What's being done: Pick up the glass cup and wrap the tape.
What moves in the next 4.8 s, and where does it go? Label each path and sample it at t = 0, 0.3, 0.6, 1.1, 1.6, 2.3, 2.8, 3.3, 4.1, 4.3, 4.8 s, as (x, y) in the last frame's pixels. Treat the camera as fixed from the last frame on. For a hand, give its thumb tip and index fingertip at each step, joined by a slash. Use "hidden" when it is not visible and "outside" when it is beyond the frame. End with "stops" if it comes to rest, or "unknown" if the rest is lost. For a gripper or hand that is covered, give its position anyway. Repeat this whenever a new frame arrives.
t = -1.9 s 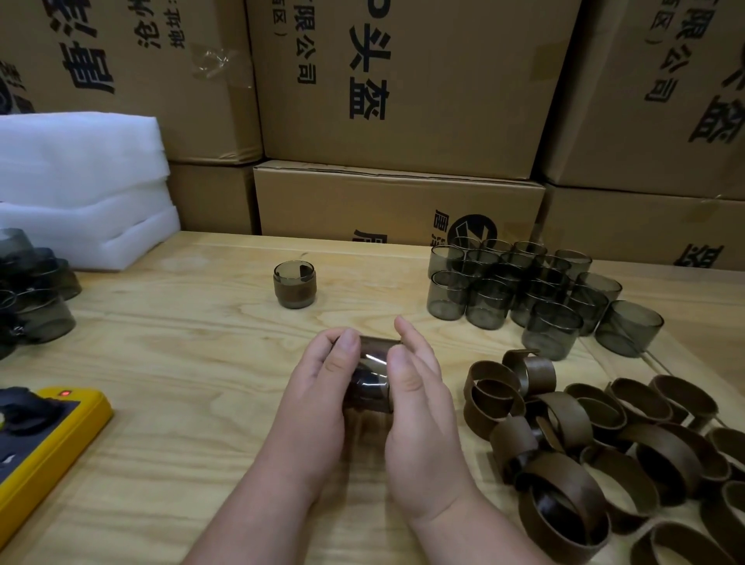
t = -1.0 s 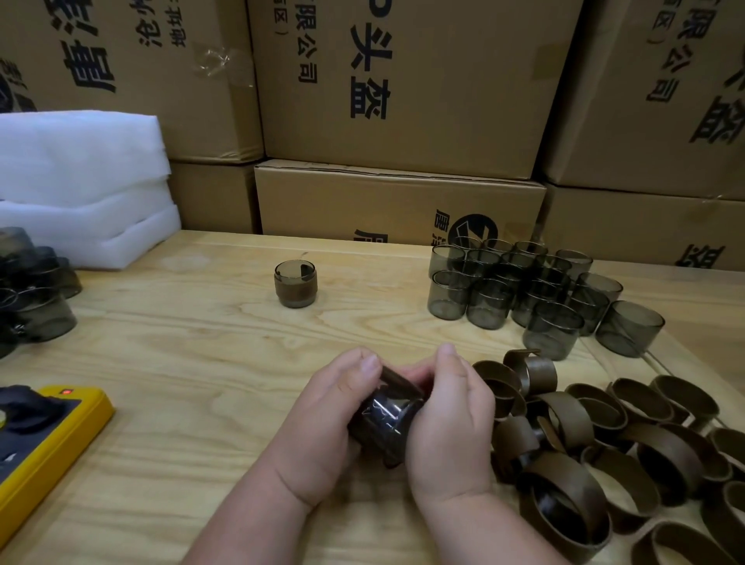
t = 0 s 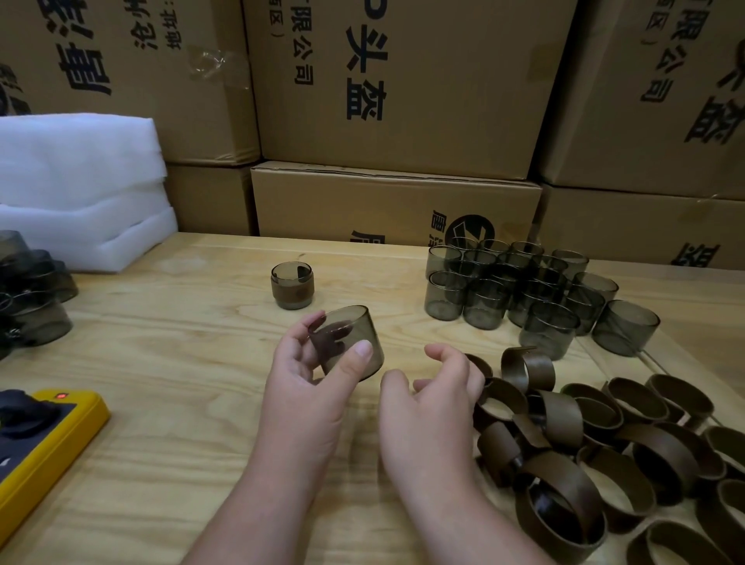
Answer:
smoky glass cup: (347, 344) (342, 355) (348, 363) (366, 374) (353, 348) (367, 371) (385, 377) stops
brown split band: (476, 370) (423, 362) (421, 355) (415, 337) (421, 329) (419, 332) (400, 350) (376, 337) (365, 334) (378, 328) (375, 340)
brown split band: (501, 403) (462, 361) (447, 351) stops
left hand: (371, 356)/(327, 312) (372, 373)/(333, 315) (375, 385)/(336, 334) (397, 401)/(371, 342) (367, 375)/(342, 322) (392, 384)/(356, 317) (371, 363)/(376, 307) (382, 355)/(358, 323) (325, 332)/(338, 316) (358, 346)/(361, 320) (362, 353)/(350, 314)
right hand: (393, 373)/(423, 347) (391, 372)/(398, 357) (387, 376)/(392, 354) (389, 368)/(401, 345) (404, 345)/(405, 343) (403, 349)/(398, 347) (421, 348)/(404, 331) (416, 360)/(424, 305) (345, 370)/(382, 318) (372, 356)/(401, 305) (367, 368)/(393, 322)

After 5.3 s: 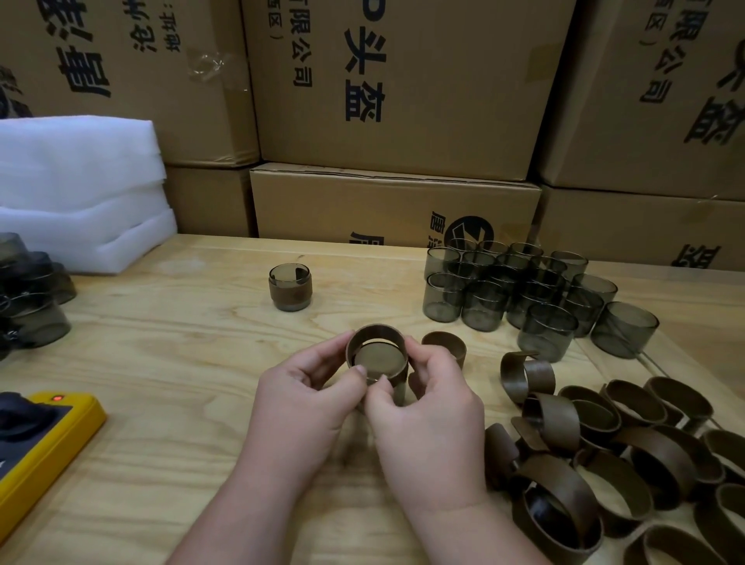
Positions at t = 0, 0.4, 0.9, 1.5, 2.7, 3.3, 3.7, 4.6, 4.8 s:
smoky glass cup: (378, 375) (378, 375) (372, 388) (392, 367) (375, 346) (376, 348) (377, 335) (363, 353) (365, 364)
brown split band: (377, 354) (376, 356) (372, 361) (383, 352) (374, 344) (375, 346) (376, 340) (365, 358) (366, 375)
left hand: (359, 376)/(359, 339) (359, 376)/(356, 334) (352, 375)/(357, 341) (371, 368)/(368, 327) (354, 351)/(363, 335) (352, 354)/(370, 344) (359, 368)/(353, 317) (334, 336)/(351, 366) (331, 344)/(348, 359)
right hand: (375, 379)/(394, 339) (380, 377)/(395, 337) (380, 380)/(384, 359) (399, 344)/(410, 335) (403, 343)/(397, 322) (408, 349)/(400, 324) (393, 347)/(395, 313) (349, 375)/(377, 335) (348, 379)/(364, 374)

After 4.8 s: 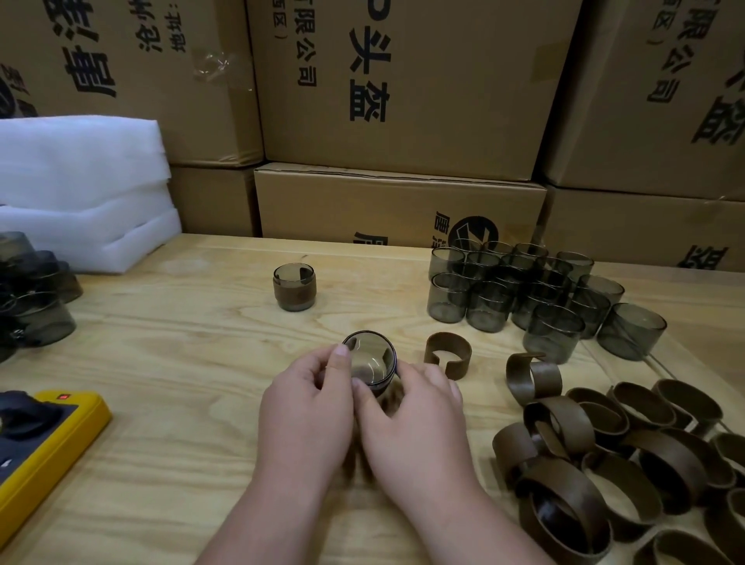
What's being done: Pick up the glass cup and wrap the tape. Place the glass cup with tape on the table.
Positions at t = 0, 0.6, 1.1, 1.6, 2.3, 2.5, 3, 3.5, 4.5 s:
smoky glass cup: (370, 365) (366, 366) (338, 324) (340, 320) (348, 289) stops
brown split band: (371, 375) (366, 378) (338, 331) (342, 326) (348, 296) stops
smoky glass cup: (448, 298) (448, 298) (448, 298) (448, 298) (448, 298) (439, 302) (372, 335) (368, 388) (342, 365)
left hand: (337, 345)/(353, 359) (328, 342)/(338, 353) (327, 352)/(336, 360) (338, 354)/(357, 343) (422, 306)/(441, 266) (433, 318)/(434, 294) (384, 331)/(355, 304) (359, 397)/(377, 359) (299, 331)/(350, 334)
right hand: (354, 380)/(369, 375) (375, 383)/(403, 328) (362, 397)/(376, 320) (372, 395)/(373, 341) (370, 370)/(373, 335) (368, 371)/(370, 343) (374, 371)/(381, 356) (386, 354)/(361, 365) (339, 369)/(359, 339)

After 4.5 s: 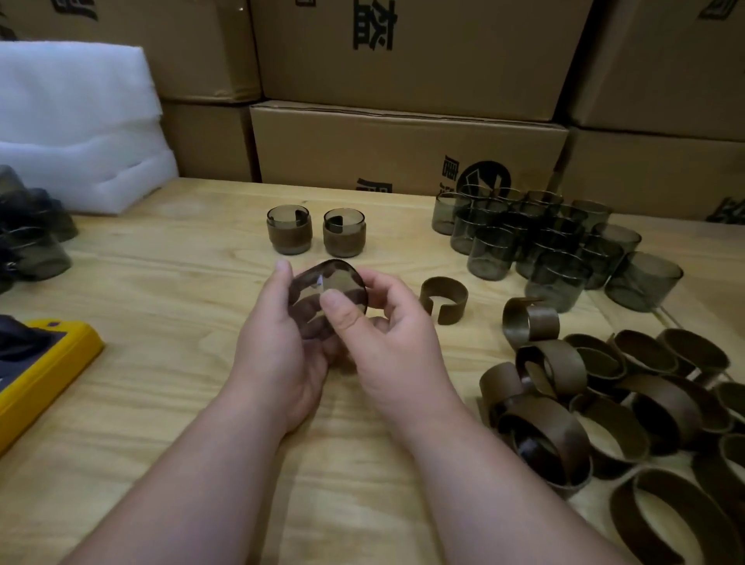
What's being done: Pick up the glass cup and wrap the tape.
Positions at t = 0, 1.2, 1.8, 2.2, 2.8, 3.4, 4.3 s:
smoky glass cup: (327, 299) (307, 291) (355, 304) (367, 327) (355, 296) (386, 275) (351, 292)
left hand: (285, 266)/(339, 272) (274, 269)/(326, 271) (322, 260)/(359, 262) (334, 270)/(378, 277) (310, 256)/(355, 279) (340, 272)/(365, 268) (318, 267)/(354, 273)
right hand: (319, 299)/(346, 274) (324, 305)/(327, 275) (323, 290)/(356, 286) (397, 256)/(384, 311) (328, 298)/(356, 274) (360, 296)/(425, 241) (368, 272)/(325, 278)

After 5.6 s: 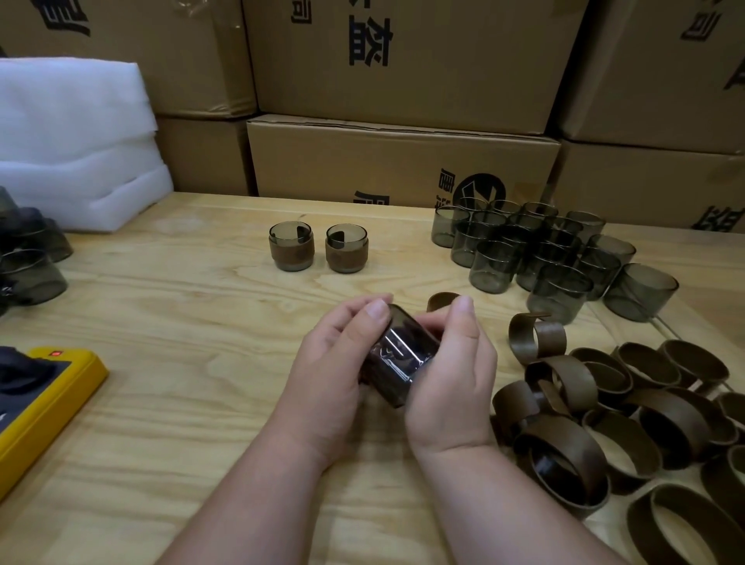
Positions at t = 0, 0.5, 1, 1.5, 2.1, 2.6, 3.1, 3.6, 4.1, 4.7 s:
smoky glass cup: (399, 354) (369, 331) (370, 336) (368, 335) (370, 335) (380, 333) stops
brown split band: (446, 306) (446, 306) (444, 311) (416, 310) (413, 305) (405, 296) (340, 277) (345, 328) (318, 330) (363, 289)
left hand: (381, 307)/(396, 301) (402, 333)/(358, 276) (381, 320)/(357, 281) (380, 319)/(360, 285) (375, 325)/(371, 294) (369, 299)/(370, 287) (314, 288)/(309, 275) (315, 290)/(348, 298) (266, 295)/(311, 310) (370, 295)/(347, 276)
right hand: (465, 302)/(410, 326) (440, 300)/(416, 287) (421, 307)/(406, 290) (408, 310)/(398, 322) (392, 315)/(401, 303) (404, 315)/(389, 298) (383, 329)/(397, 286) (369, 325)/(366, 279) (342, 355)/(336, 288) (366, 312)/(390, 273)

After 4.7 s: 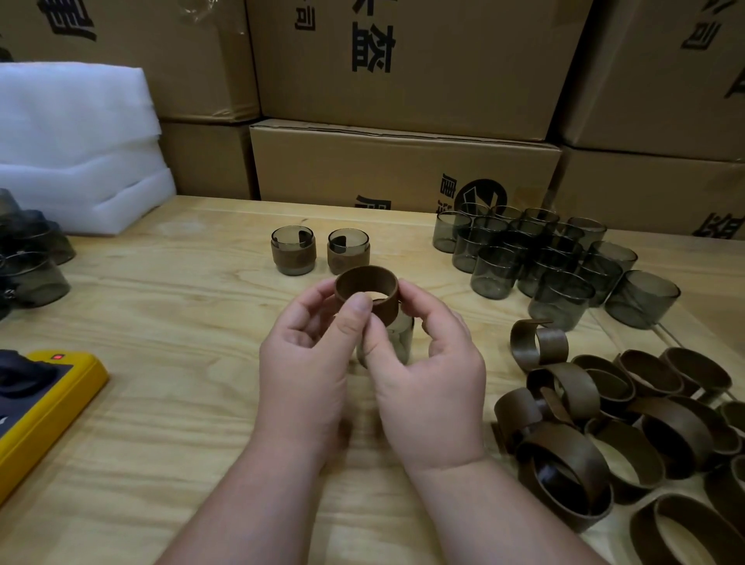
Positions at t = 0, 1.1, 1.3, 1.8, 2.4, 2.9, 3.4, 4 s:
smoky glass cup: (388, 337) (388, 337) (388, 337) (377, 347) (379, 342) (380, 311) stops
brown split band: (367, 296) (375, 312) (375, 314) (380, 321) (378, 324) (380, 311) (380, 312) (381, 319)
left hand: (372, 301)/(349, 281) (361, 316)/(356, 305) (358, 316)/(353, 304) (357, 321)/(361, 312) (344, 319)/(359, 331) (347, 302)/(357, 299) (346, 307)/(364, 295) (358, 330)/(363, 299)
right hand: (369, 318)/(393, 279) (381, 328)/(394, 303) (384, 329)/(395, 306) (389, 329)/(396, 324) (409, 320)/(396, 332) (412, 301)/(406, 302) (415, 307)/(404, 302) (414, 307)/(397, 295)

